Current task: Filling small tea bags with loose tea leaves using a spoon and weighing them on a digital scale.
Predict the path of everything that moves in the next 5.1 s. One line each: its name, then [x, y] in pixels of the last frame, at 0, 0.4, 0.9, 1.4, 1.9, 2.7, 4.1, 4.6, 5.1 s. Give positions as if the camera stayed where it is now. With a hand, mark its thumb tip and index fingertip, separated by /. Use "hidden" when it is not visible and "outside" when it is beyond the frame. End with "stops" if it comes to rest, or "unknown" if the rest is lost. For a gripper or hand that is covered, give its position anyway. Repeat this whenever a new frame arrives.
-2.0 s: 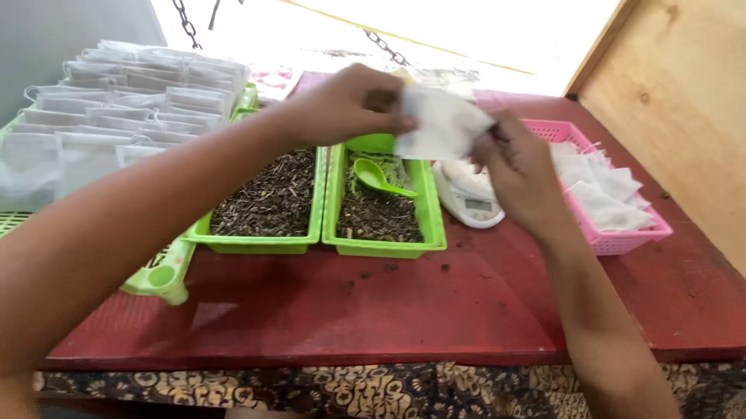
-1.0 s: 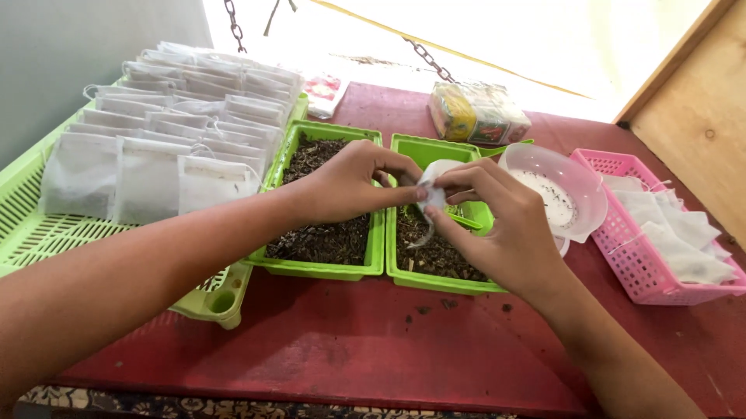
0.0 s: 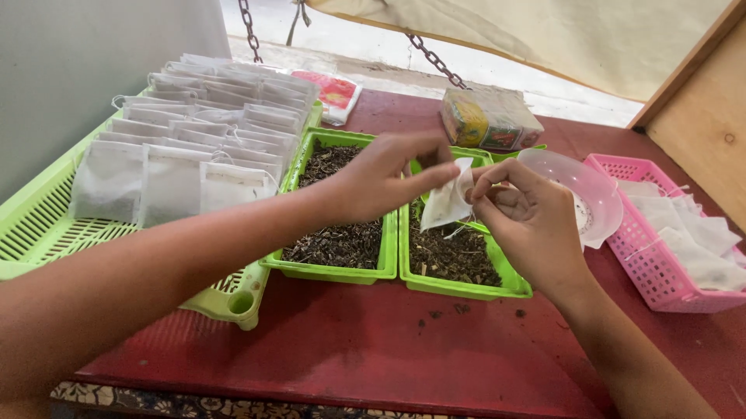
white drawstring tea bag: [449, 198] [460, 184] [461, 177] [457, 193] [439, 160] [436, 151] [423, 146] [426, 150] [431, 158]
green plastic spoon: [471, 226] [471, 226] [471, 226] [471, 226] [471, 226] [454, 188] [459, 224] [456, 241] [456, 230]
left hand: [462, 162]/[454, 176] [479, 246]/[482, 134] [441, 208]/[467, 123] [454, 228]/[475, 158] [449, 181]/[452, 133] [438, 165]/[444, 140] [426, 161]/[435, 118] [426, 169]/[437, 122] [429, 175]/[442, 123]
right hand: [467, 193]/[471, 193] [479, 186]/[483, 172] [478, 191]/[483, 171] [468, 195]/[470, 187] [463, 232]/[471, 212] [483, 196]/[480, 195] [505, 198]/[491, 202] [495, 217]/[478, 216] [496, 198]/[478, 198]

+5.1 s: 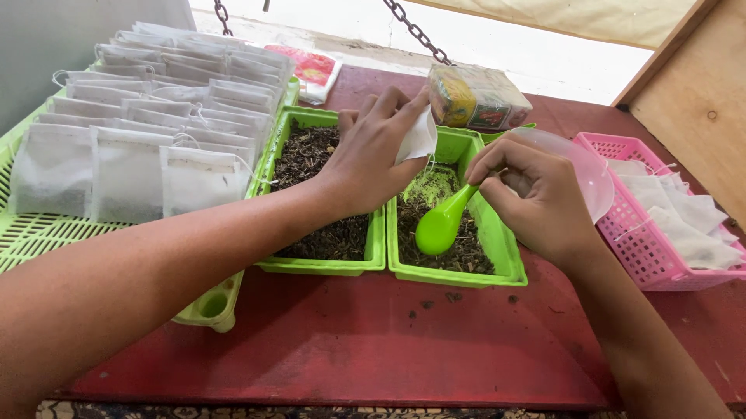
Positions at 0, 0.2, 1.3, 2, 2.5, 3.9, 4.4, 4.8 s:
green plastic spoon: [449, 215] [451, 203] [452, 196] [457, 177] [460, 158] [465, 151] [467, 162] [455, 175]
right hand: [489, 180]/[470, 179] [494, 167]/[479, 171] [494, 165]/[479, 179] [496, 161]/[482, 164] [501, 148]/[490, 145] [476, 160]/[482, 141] [490, 148]/[492, 135] [491, 143]/[483, 133]

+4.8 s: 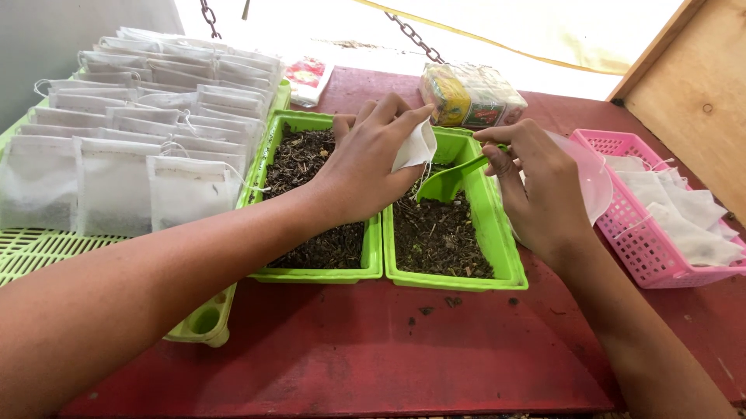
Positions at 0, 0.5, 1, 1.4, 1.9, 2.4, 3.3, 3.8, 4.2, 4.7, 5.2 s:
green plastic spoon: [453, 177] [436, 210] [475, 168] [457, 184] [464, 214] [467, 208] [473, 195] [468, 188] [465, 200] [456, 194] [447, 213]
right hand: [489, 144]/[480, 134] [466, 162]/[451, 159] [512, 128]/[511, 131] [489, 147]/[477, 152] [468, 168]/[461, 172] [482, 157]/[472, 158] [503, 140]/[498, 147] [500, 139]/[500, 152] [496, 145]/[492, 152] [482, 153]/[490, 158] [471, 160]/[469, 164]

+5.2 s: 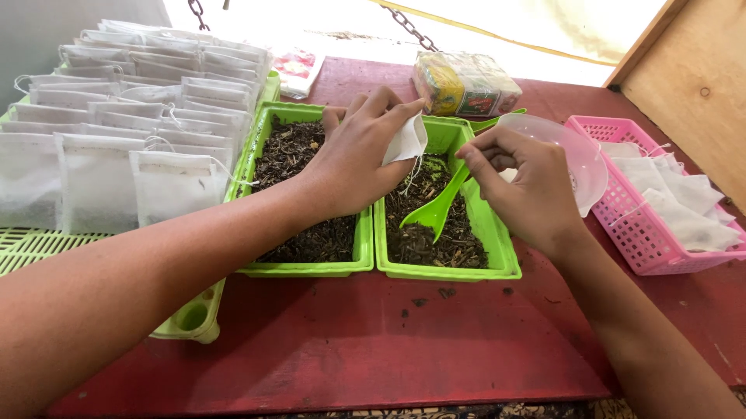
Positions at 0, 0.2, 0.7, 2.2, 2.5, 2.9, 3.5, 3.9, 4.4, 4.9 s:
white drawstring tea bag: [407, 141] [407, 141] [407, 141] [412, 160] [406, 152] [412, 166] [395, 137] [391, 135] [389, 121] [382, 141]
green plastic spoon: [441, 205] [449, 197] [458, 187] [459, 182] [466, 174] [481, 147] [447, 139] [428, 136] [459, 99] [440, 174]
left hand: [409, 161]/[422, 105] [409, 162]/[424, 106] [409, 164]/[422, 107] [439, 183]/[438, 122] [425, 163]/[427, 118] [423, 198]/[441, 128] [407, 161]/[421, 115] [428, 154]/[432, 111] [420, 131]/[423, 103] [383, 101]/[422, 115]
right hand: [464, 150]/[462, 154] [481, 133]/[474, 136] [501, 124]/[495, 125] [504, 120]/[498, 123] [516, 116]/[509, 116] [548, 95]/[541, 113] [464, 153]/[497, 149] [451, 167]/[483, 186] [475, 139]/[501, 173] [460, 173]/[477, 169]

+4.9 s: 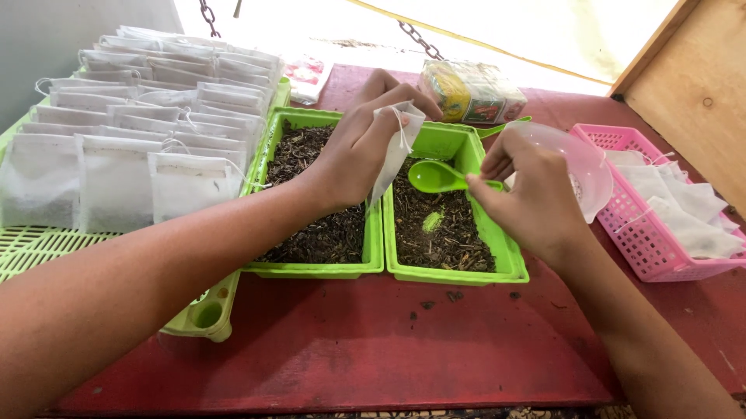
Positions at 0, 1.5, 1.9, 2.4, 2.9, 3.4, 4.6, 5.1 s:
white drawstring tea bag: [395, 145] [470, 123] [468, 138] [445, 136] [457, 123] [460, 119] [473, 114] [464, 112]
green plastic spoon: [449, 179] [438, 194] stops
left hand: [398, 107]/[434, 121] [451, 159]/[449, 134] [449, 143]/[439, 135] [433, 132]/[441, 128] [442, 156]/[441, 152] [433, 148]/[431, 145] [459, 154]/[460, 137] [445, 159]/[450, 126]
right hand: [469, 179]/[486, 175] [463, 161]/[463, 140] [480, 148]/[474, 141] [458, 171]/[456, 163] [470, 160]/[470, 156] [464, 158]/[472, 159] [476, 151]/[474, 143] [468, 156]/[472, 157]

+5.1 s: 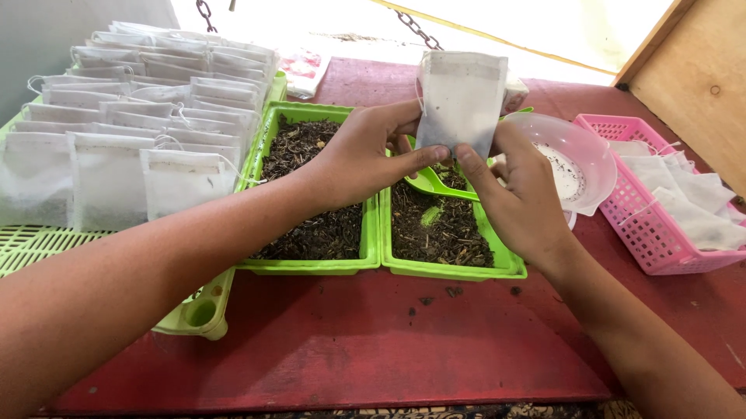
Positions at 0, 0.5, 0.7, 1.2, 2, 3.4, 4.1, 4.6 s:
white drawstring tea bag: [460, 104] [465, 107] [460, 108] [457, 108] [462, 104] [452, 116] [458, 109] [452, 118]
left hand: [442, 152]/[446, 118] [439, 152]/[443, 138] [430, 152]/[438, 135] [447, 164]/[441, 162] [444, 144]/[442, 154] [439, 144]/[437, 141] [449, 145]/[442, 106] [448, 138]/[450, 99]
right hand: [465, 149]/[470, 149] [462, 146]/[457, 143] [456, 156]/[456, 139] [462, 156]/[456, 148] [474, 148]/[473, 148] [467, 153]/[482, 142] [479, 145]/[480, 135] [472, 147]/[483, 130]

